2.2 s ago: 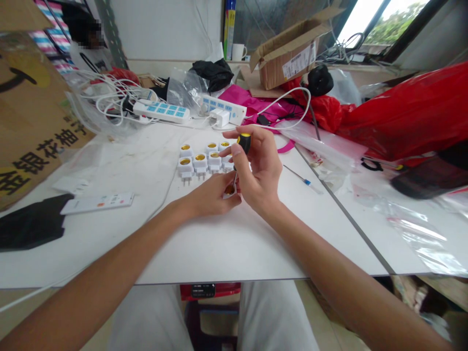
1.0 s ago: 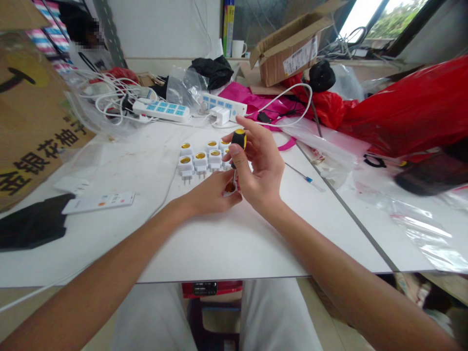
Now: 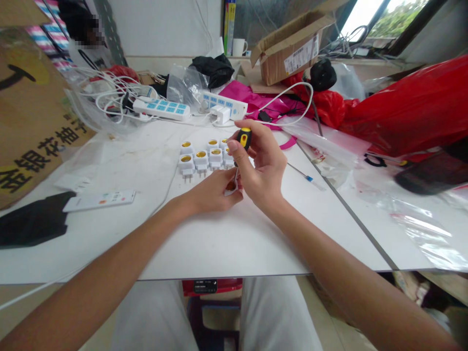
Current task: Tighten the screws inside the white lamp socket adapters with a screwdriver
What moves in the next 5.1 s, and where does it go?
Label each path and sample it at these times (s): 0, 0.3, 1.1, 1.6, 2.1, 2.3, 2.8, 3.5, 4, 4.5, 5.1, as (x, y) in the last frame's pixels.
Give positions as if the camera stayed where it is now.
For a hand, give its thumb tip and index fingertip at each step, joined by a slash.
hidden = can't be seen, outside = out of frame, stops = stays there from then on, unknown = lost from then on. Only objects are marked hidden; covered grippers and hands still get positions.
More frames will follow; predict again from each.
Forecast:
right hand: (231, 144)/(234, 126) (240, 141)/(240, 126) (228, 147)/(232, 128) (235, 147)/(236, 130) (243, 142)/(237, 124) (233, 148)/(236, 131) (234, 144)/(249, 129) (238, 148)/(239, 120) (245, 146)/(243, 126) (237, 155)/(232, 131) (234, 156)/(228, 133)

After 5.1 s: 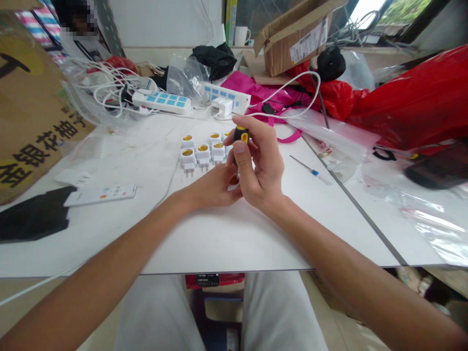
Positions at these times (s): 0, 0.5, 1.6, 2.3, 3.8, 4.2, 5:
black and yellow screwdriver: (240, 140) (239, 139) (252, 140) stops
left hand: (246, 189)/(251, 182) (246, 189)/(245, 186) (244, 187)/(240, 182) (245, 187)/(242, 184) (244, 188)/(238, 186) stops
right hand: (238, 147)/(232, 122) (235, 147)/(228, 117) (242, 138)/(255, 125) (244, 136)/(254, 127) (243, 136)/(252, 125) stops

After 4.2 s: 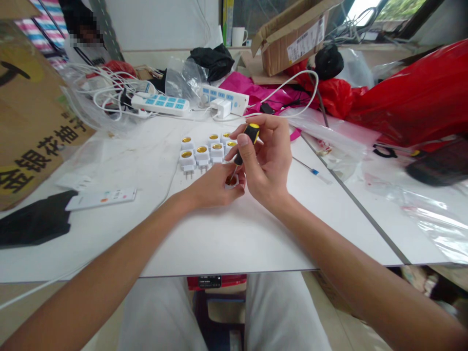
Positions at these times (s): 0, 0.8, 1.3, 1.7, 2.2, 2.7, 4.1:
left hand: (244, 188)/(237, 187) (243, 188)/(238, 188) (243, 189)/(238, 188) (243, 189)/(237, 188) (243, 192)/(240, 185) (241, 193)/(241, 187) (244, 199)/(244, 193)
right hand: (240, 139)/(249, 127) (242, 138)/(248, 126) (232, 138)/(238, 127) (241, 136)/(241, 127) (230, 146)/(235, 126) (233, 160)/(250, 122) (239, 156)/(252, 126)

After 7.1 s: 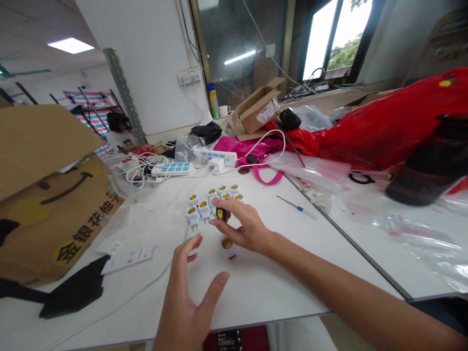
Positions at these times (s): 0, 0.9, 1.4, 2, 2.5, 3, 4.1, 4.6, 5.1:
white lamp socket adapter: (229, 247) (230, 237) stops
left hand: (219, 273)/(207, 242) (234, 235)/(241, 238) unknown
right hand: (212, 223)/(209, 206) (221, 212)/(211, 201) (214, 212)/(210, 203) (209, 217)/(213, 202) (214, 209)/(211, 198) (210, 217)/(210, 201) (210, 218)/(206, 204) (211, 219)/(207, 205) (216, 211)/(212, 200)

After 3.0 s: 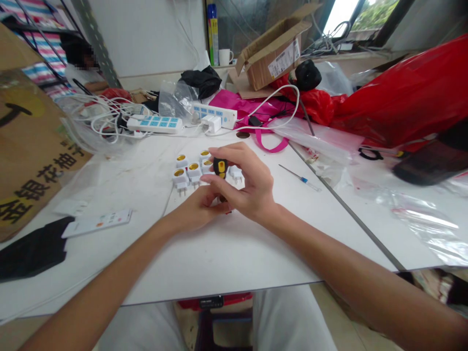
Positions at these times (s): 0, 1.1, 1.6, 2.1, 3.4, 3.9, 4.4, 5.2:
black and yellow screwdriver: (221, 173) (218, 173) (220, 174) (225, 168) (229, 165) (228, 162) (223, 166) (217, 165)
right hand: (206, 178)/(208, 156) (206, 179)/(203, 158) (208, 180)/(203, 161) (215, 171)/(210, 155) (218, 165)/(216, 153) (222, 164)/(218, 146) (209, 170)/(212, 153) (212, 173)/(207, 145)

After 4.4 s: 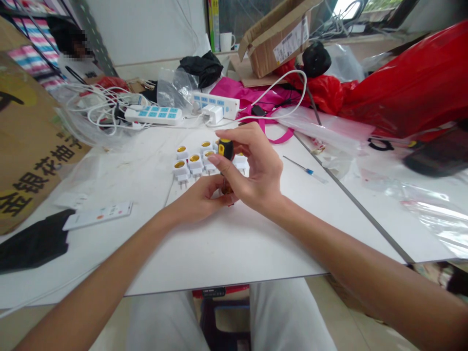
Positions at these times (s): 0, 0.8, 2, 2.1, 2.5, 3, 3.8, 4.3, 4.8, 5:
right hand: (211, 159)/(214, 141) (214, 163)/(208, 132) (218, 155)/(221, 139) (222, 153)/(219, 138) (213, 159)/(221, 141) (221, 156)/(217, 140) (213, 161)/(217, 143) (220, 155)/(218, 139) (218, 159)/(216, 139) (218, 159)/(214, 139)

